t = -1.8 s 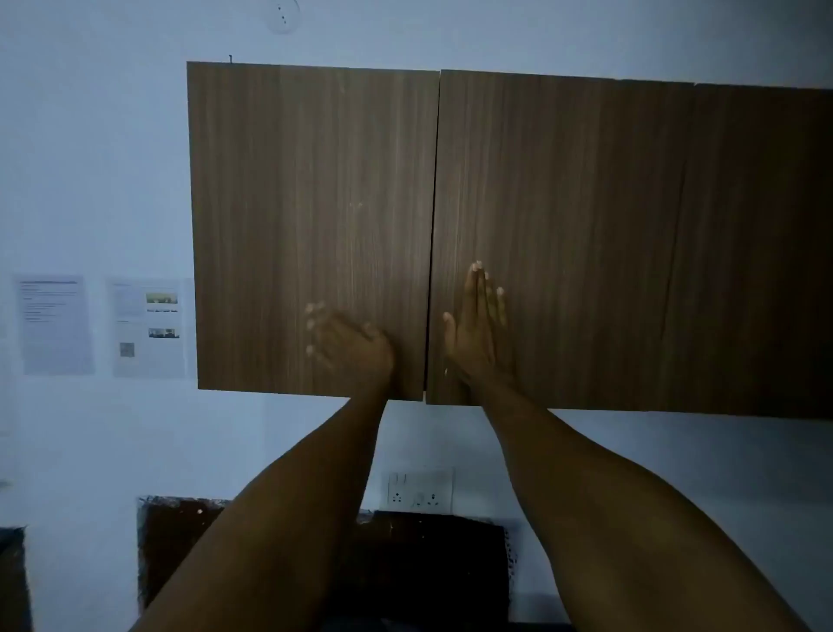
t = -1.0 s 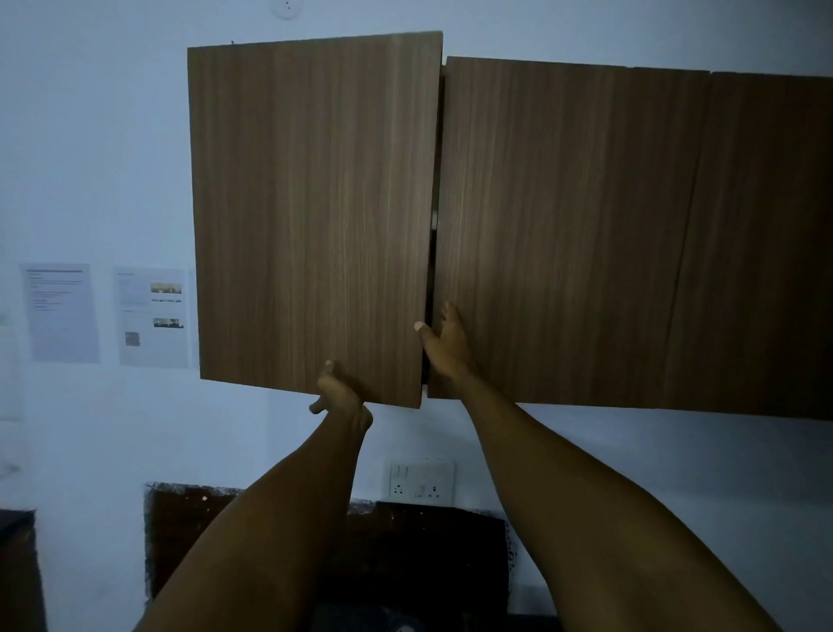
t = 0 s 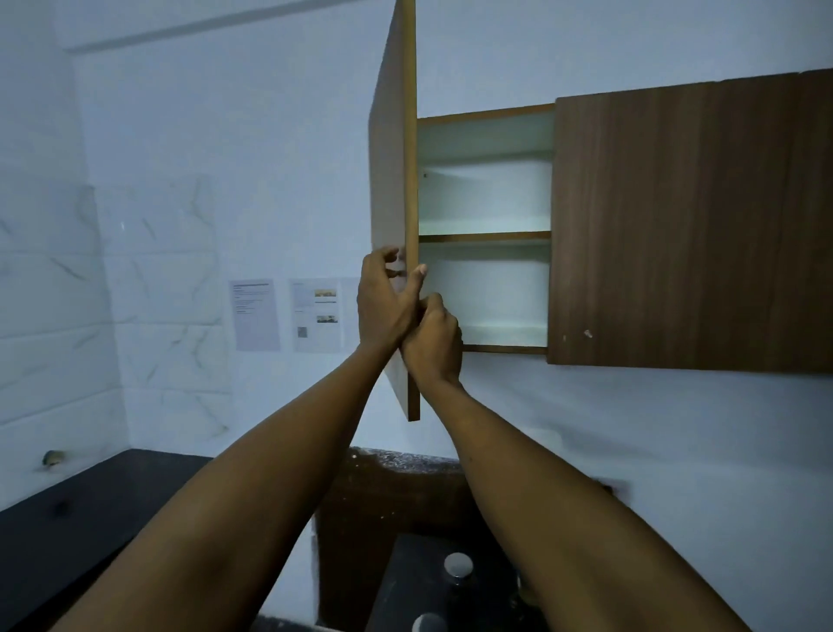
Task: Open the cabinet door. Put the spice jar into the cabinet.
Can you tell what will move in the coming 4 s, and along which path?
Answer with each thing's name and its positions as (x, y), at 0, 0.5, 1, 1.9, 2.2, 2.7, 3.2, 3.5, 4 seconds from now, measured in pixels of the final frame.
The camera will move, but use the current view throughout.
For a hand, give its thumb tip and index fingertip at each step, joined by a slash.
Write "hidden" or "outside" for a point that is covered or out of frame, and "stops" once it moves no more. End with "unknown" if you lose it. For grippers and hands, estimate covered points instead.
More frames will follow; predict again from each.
wooden cabinet door, left-hinged: (393, 215) (314, 221) (405, 268) stops
wooden cabinet door, right-hinged: (666, 224) (666, 224) (666, 224) (678, 218) (739, 210) outside outside stops
left hand: (420, 264)/(397, 251) (288, 305)/(272, 271) (447, 335)/(440, 304) (593, 272)/(579, 281) (688, 275)/(677, 292) outside outside (745, 545)/(742, 530) outside
right hand: (406, 317)/(417, 313) (280, 347)/(294, 325) (476, 332)/(468, 315) (605, 278)/(611, 269) (701, 261)/(706, 254) outside outside (742, 529)/(725, 500) outside

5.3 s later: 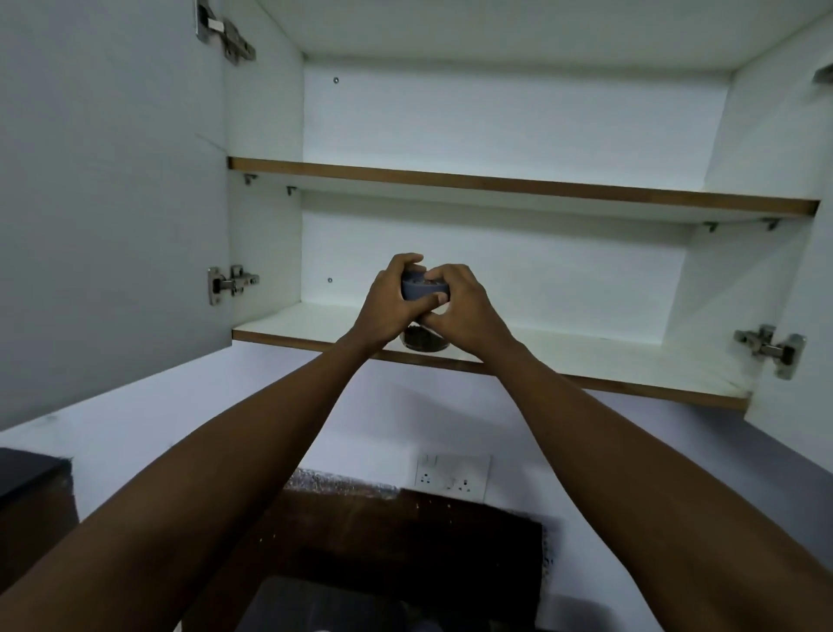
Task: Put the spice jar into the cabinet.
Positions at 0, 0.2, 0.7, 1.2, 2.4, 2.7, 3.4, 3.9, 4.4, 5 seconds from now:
grey-lidded jar of dark spice: (424, 310) (413, 317) (400, 314) (370, 310) (329, 288) (328, 288) (339, 287) stops
steel-lidded jar of orange powder: outside outside outside outside outside outside outside outside (299, 602) (353, 329)
left hand: (443, 299)/(423, 260) (431, 307)/(412, 272) (365, 307)/(379, 305) (328, 324)/(336, 328) (317, 316)/(309, 316) (317, 316)/(309, 316) (331, 434)/(333, 404) outside (306, 611)/(303, 540) (325, 309)/(331, 293)
right hand: (415, 316)/(430, 281) (404, 324)/(417, 292) (420, 317)/(402, 290) (378, 312)/(370, 290) (330, 293)/(334, 270) (327, 293)/(334, 263) (337, 455)/(333, 427) outside outside/(303, 560) (334, 314)/(371, 289)

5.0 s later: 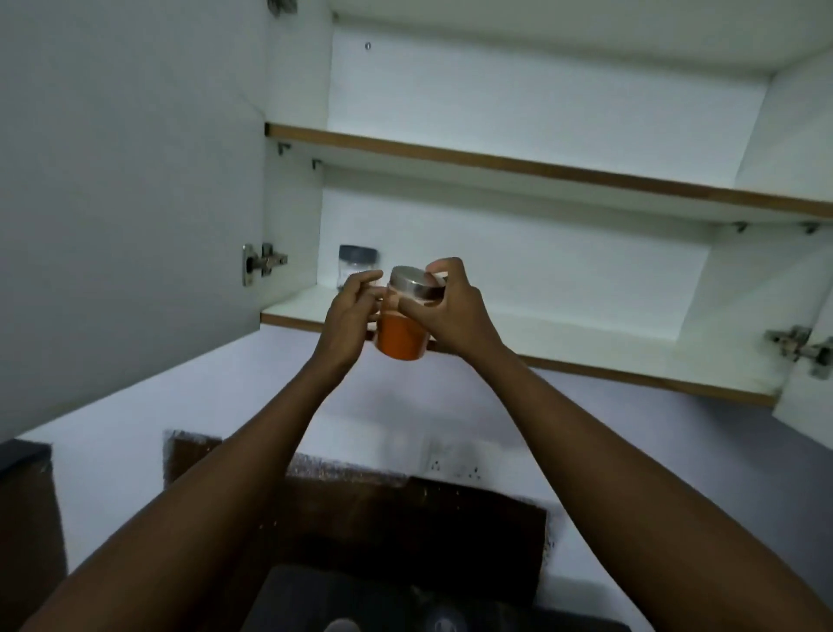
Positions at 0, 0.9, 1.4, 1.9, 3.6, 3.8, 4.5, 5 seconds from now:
steel-lidded jar of orange powder: (406, 314) (388, 284) (383, 282) (392, 275) stops
left hand: (379, 292)/(382, 275) (360, 303)/(366, 294) (348, 302)/(337, 280) (350, 293)/(351, 279) (358, 292)/(356, 284) (359, 295)/(358, 287) unknown
right hand: (393, 299)/(427, 273) (409, 277)/(403, 259) (399, 273)/(401, 274) (392, 300)/(391, 293) (396, 299)/(398, 302) (396, 295)/(400, 298) (391, 299)/(397, 297) (388, 303)/(416, 289)

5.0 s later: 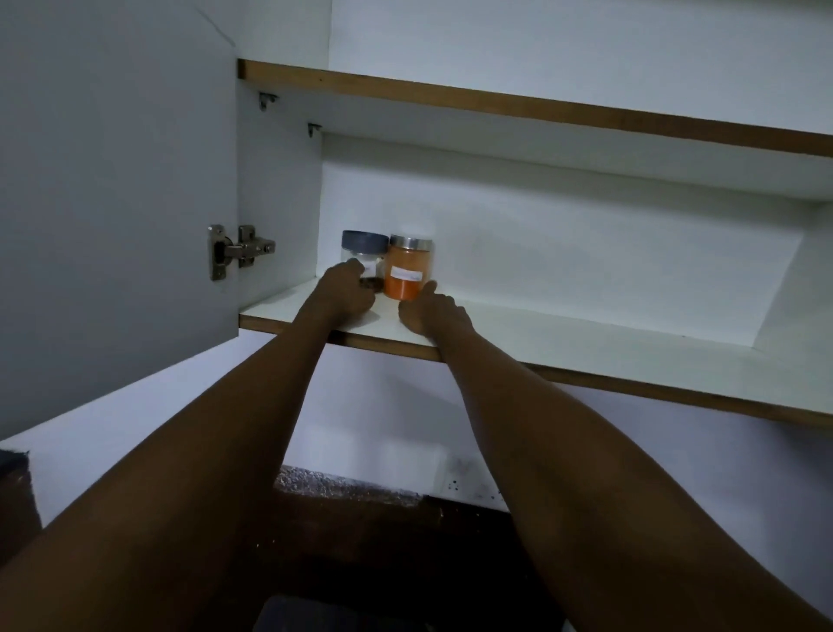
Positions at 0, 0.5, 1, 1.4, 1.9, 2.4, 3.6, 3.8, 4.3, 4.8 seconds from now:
steel-lidded jar of black pepper: hidden outside outside outside outside outside (463, 284) stops
left hand: (367, 293)/(363, 280) (500, 565)/(484, 502) outside outside outside outside/(657, 554) (474, 334)/(449, 280) (445, 338)/(439, 287) (442, 335)/(431, 291) (442, 330)/(431, 302)
right hand: (401, 304)/(435, 286) (523, 574)/(522, 514) outside outside outside (687, 590)/(678, 502) (468, 269)/(468, 252) (496, 275)/(466, 257) (477, 271)/(461, 252) (478, 273)/(466, 256)

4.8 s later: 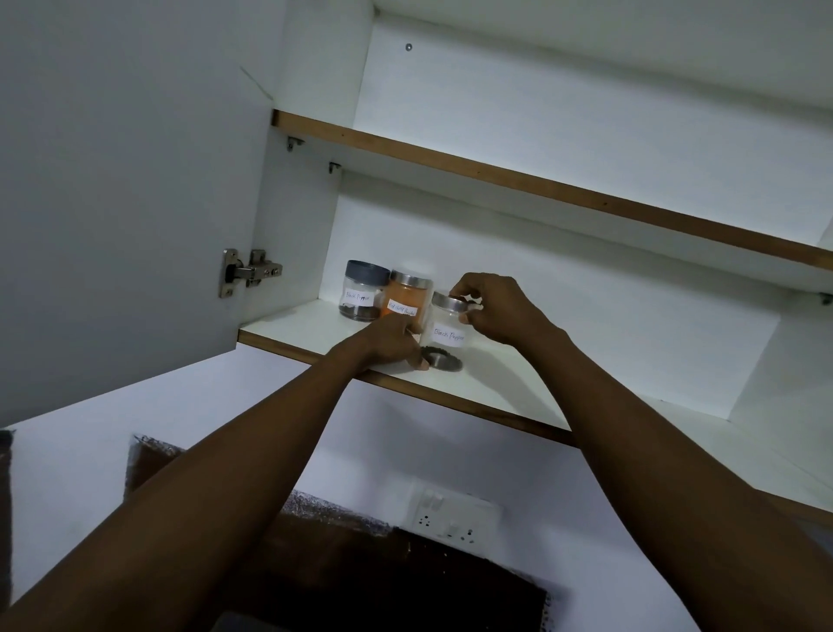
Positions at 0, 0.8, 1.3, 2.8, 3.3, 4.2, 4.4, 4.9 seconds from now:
steel-lidded jar of black pepper: (446, 332) (442, 316) (441, 313) hidden (447, 310) stops
steel-lidded jar of cinnamon sticks: hidden hidden hidden outside (413, 568) (490, 365) (496, 368) (506, 355)
left hand: (425, 366)/(420, 338) (423, 356)/(413, 339) (417, 348)/(411, 355) outside (442, 602)/(439, 522) (476, 383)/(490, 328) (501, 393)/(516, 356) (485, 386)/(472, 353)
right hand: (465, 318)/(456, 300) (465, 303)/(453, 291) (460, 303)/(452, 289) outside (405, 623)/(423, 531) (485, 322)/(496, 328) (479, 324)/(501, 328) (497, 331)/(502, 312)

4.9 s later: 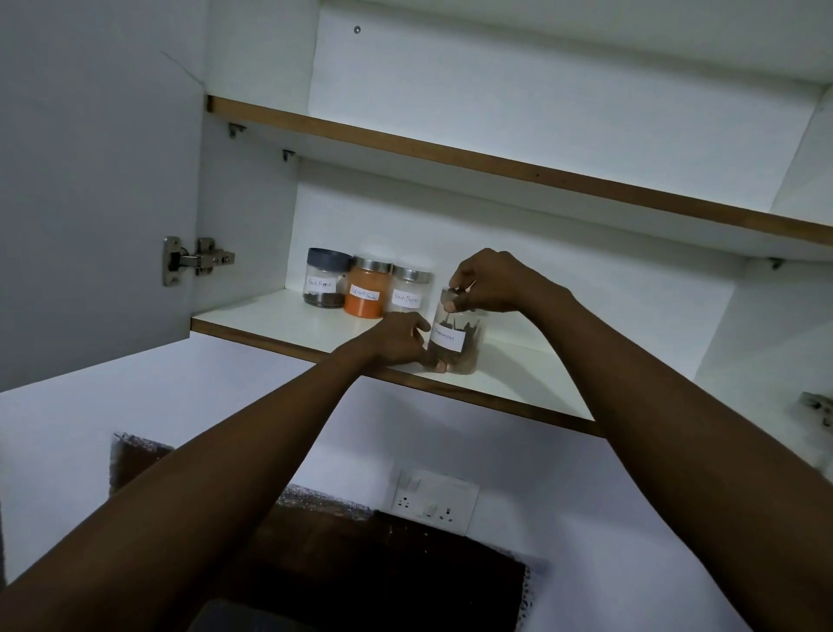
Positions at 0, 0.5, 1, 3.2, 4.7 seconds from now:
steel-lidded jar of cinnamon sticks: (456, 331) (456, 315) (445, 307) hidden (451, 309)
grey-lidded jar of coriander powder: hidden hidden hidden outside (501, 524)
left hand: (439, 363)/(429, 332) (441, 353)/(424, 341) (437, 349)/(415, 341) outside (520, 582)/(452, 484)
right hand: (446, 308)/(454, 290) (463, 301)/(461, 286) (455, 288)/(449, 280) outside (511, 490)/(505, 455)

